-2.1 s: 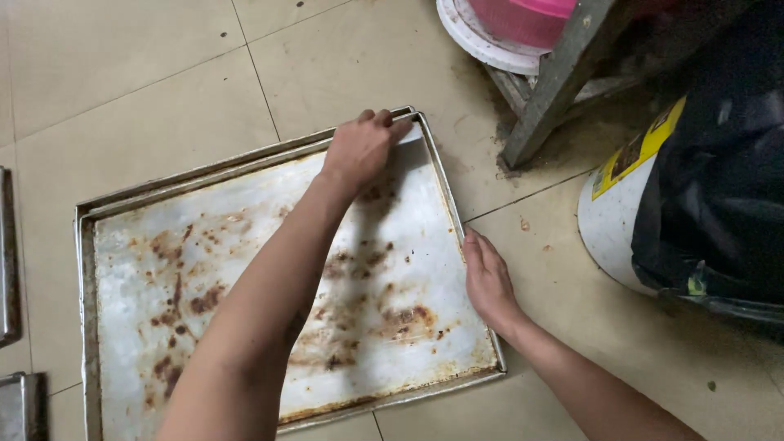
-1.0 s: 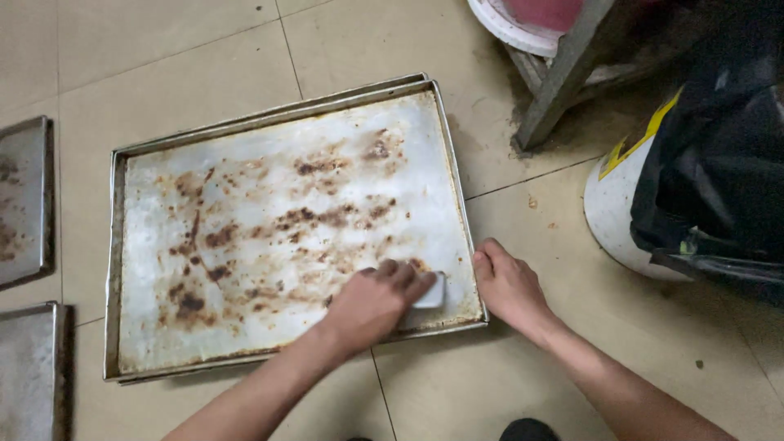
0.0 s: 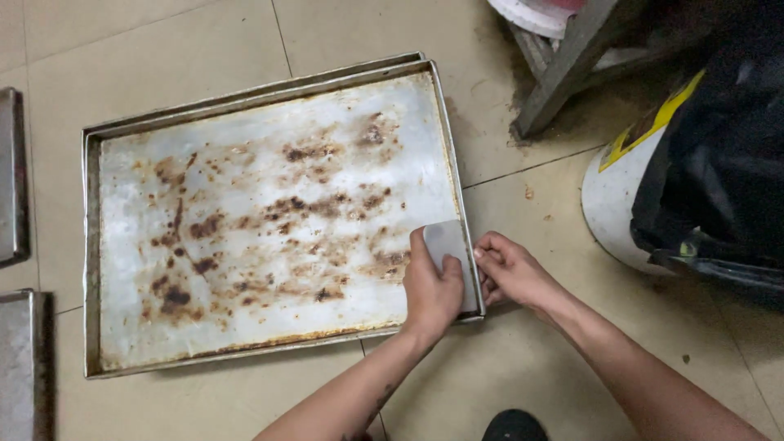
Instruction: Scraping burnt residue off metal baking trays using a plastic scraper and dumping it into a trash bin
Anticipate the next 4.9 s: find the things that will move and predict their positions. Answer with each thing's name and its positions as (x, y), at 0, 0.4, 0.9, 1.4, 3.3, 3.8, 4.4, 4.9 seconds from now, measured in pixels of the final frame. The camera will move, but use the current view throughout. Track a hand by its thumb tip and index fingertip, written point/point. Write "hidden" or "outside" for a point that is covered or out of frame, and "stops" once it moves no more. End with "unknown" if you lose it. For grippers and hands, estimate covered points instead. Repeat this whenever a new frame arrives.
white plastic scraper: (448, 263) (454, 224) outside outside (122, 428) (135, 422) (149, 415) (124, 434)
metal baking tray with dark burnt spots: (279, 223) (282, 221) hidden hidden (104, 144) outside outside outside
left hand: (450, 259)/(436, 231) (453, 215)/(437, 195) outside (759, 52)/outside (115, 426)/(91, 439) unknown
right hand: (478, 252)/(475, 254) (500, 240)/(488, 248) (635, 206)/(622, 182) (718, 197)/(718, 169) (152, 114)/(146, 75) outside outside (380, 214)/(389, 183)

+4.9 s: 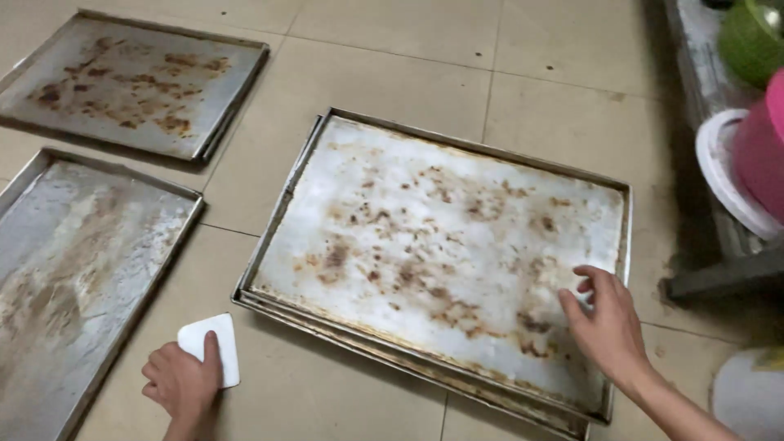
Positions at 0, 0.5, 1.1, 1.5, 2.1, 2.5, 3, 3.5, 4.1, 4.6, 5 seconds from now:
white plastic scraper: (209, 350) (222, 344) (199, 346) (210, 348) (234, 347) (195, 331) (174, 321) (271, 223) (292, 249) (496, 312) (218, 257)
metal baking tray with brown speckles: (441, 251) (451, 254) (411, 129) (300, 80) (118, 64) stops
metal baking tray with heavy rust-brown streaks: hidden hidden (429, 284) (429, 284) (429, 284) (429, 284) (411, 253) (430, 248) (425, 252) (416, 242) (433, 246)
left hand: (213, 336)/(179, 354) (219, 328)/(198, 330) (196, 330)/(172, 336) (200, 335)/(175, 339) (229, 340)/(198, 343) (195, 312)/(165, 319) (154, 302)/(137, 311) (275, 219)/(261, 198) (295, 248)/(277, 227) (484, 322)/(477, 295) (222, 265)/(201, 258)
right hand: (565, 297)/(579, 276) (614, 341)/(621, 352) (522, 160)/(513, 156) (343, 99)/(345, 91) (136, 51)/(146, 60) (292, 97)/(297, 104) (564, 319)/(589, 303) (585, 340)/(583, 308) (583, 340)/(582, 315) (577, 336)/(581, 319) (590, 318)/(602, 329)

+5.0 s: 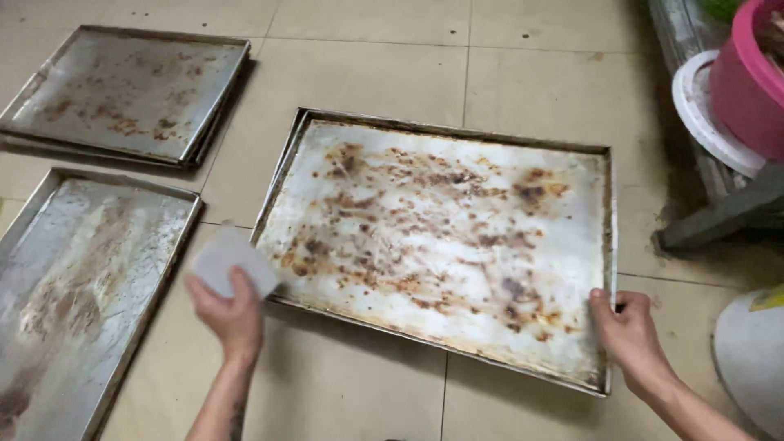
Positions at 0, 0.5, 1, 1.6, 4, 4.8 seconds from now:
white plastic scraper: (233, 266) (187, 348) (210, 328) (195, 334) (256, 205) (168, 366)
metal baking tray with heavy rust-brown streaks: (439, 239) (408, 157) (212, 91) (95, 89) stops
lightly stained metal baking tray: hidden (302, 167) (302, 167) (302, 167) (449, 209) hidden
left hand: (237, 273)/(218, 268) (180, 346)/(152, 363) (209, 326)/(179, 336) (194, 324)/(165, 344) (250, 217)/(248, 209) (163, 362)/(149, 369)
right hand: (596, 294)/(611, 304) (515, 162)/(523, 142) (233, 82)/(240, 90) (298, 128)/(310, 126) (608, 244)/(610, 247) unknown

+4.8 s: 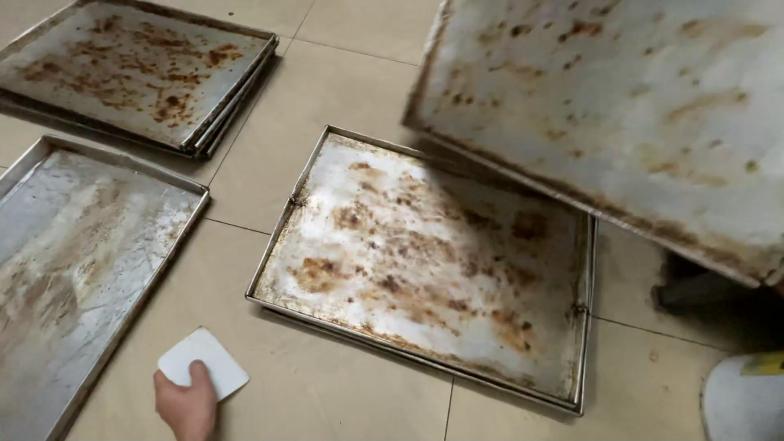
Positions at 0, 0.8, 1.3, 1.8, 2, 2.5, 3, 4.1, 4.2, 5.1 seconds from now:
white plastic scraper: (203, 366) (288, 356) (300, 356) (308, 353) (303, 358) (268, 355) (237, 306) (495, 322) (407, 266) (322, 173)
lightly stained metal baking tray: hidden hidden (325, 52) (171, 71) stops
stained metal baking tray with notched rims: (429, 257) (429, 257) (429, 257) (429, 257) (429, 257) (442, 250) (449, 260) (440, 269) (443, 271) (447, 285)
left hand: (199, 363)/(183, 368) (286, 353)/(262, 359) (303, 355)/(269, 354) (308, 352)/(275, 349) (299, 350)/(273, 357) (268, 343)/(243, 361) (231, 313)/(217, 299) (493, 319)/(487, 311) (408, 268)/(402, 261) (322, 187)/(312, 182)

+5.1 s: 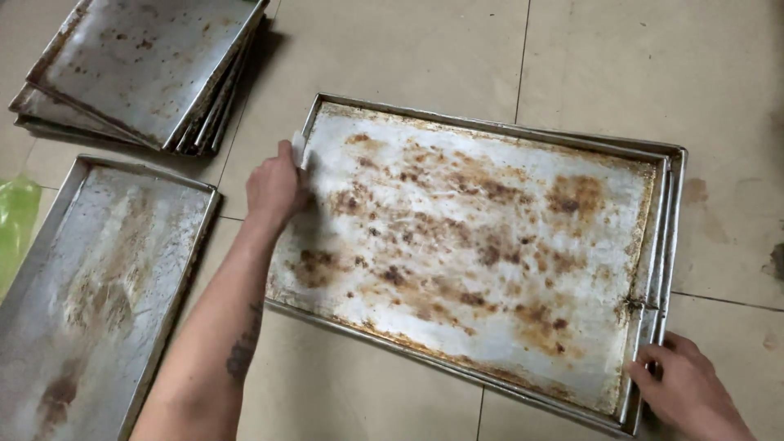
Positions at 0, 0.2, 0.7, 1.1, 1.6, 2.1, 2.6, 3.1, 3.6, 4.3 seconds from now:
white plastic scraper: (299, 152) (301, 138) (496, 228) (328, 93) (490, 166) (561, 154) (606, 208) (610, 167) (629, 178) (600, 276)
stained metal baking tray with notched rims: (466, 245) (463, 242) (455, 242) (453, 246) (438, 240) (419, 230) (429, 233) (428, 232) (431, 234) (434, 227)
left hand: (301, 169)/(291, 163) (295, 149)/(289, 143) (484, 230)/(482, 215) (323, 112)/(319, 110) (478, 169)/(476, 160) (545, 164)/(536, 148) (597, 208)/(616, 193) (613, 159)/(620, 135) (610, 178)/(622, 171) (583, 273)/(575, 265)
right hand: (631, 369)/(639, 370) (624, 373)/(632, 369) (621, 368)/(629, 369) (618, 372)/(624, 360) (614, 363)/(618, 361) (602, 360)/(604, 355) (602, 359)/(602, 352) (597, 361)/(597, 354) (597, 359)/(597, 358) (597, 359)/(600, 360)

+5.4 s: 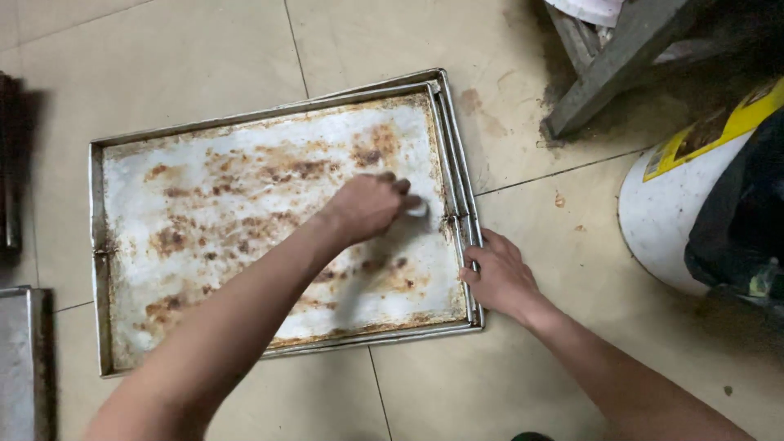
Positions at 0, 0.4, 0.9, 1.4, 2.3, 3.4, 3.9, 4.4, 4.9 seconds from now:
white plastic scraper: (414, 207) (418, 298) (397, 297) (215, 311) (401, 277) outside outside (279, 226) outside
stained metal baking tray with notched rims: (282, 228) (265, 241) (267, 242) (258, 235) (250, 223) (267, 212) (295, 200) (240, 253) (255, 259)
left hand: (397, 210)/(402, 208) (401, 292)/(408, 284) (385, 303)/(384, 288) (217, 304)/(195, 297) (406, 270)/(398, 249) outside outside (277, 239)/(256, 212) outside
right hand: (465, 275)/(469, 274) (449, 284)/(451, 276) (438, 295)/(444, 290) (432, 290)/(436, 292) (435, 275)/(435, 276) (480, 279)/(467, 275) (522, 272)/(502, 272) (441, 273)/(450, 249) (399, 284)/(427, 262)

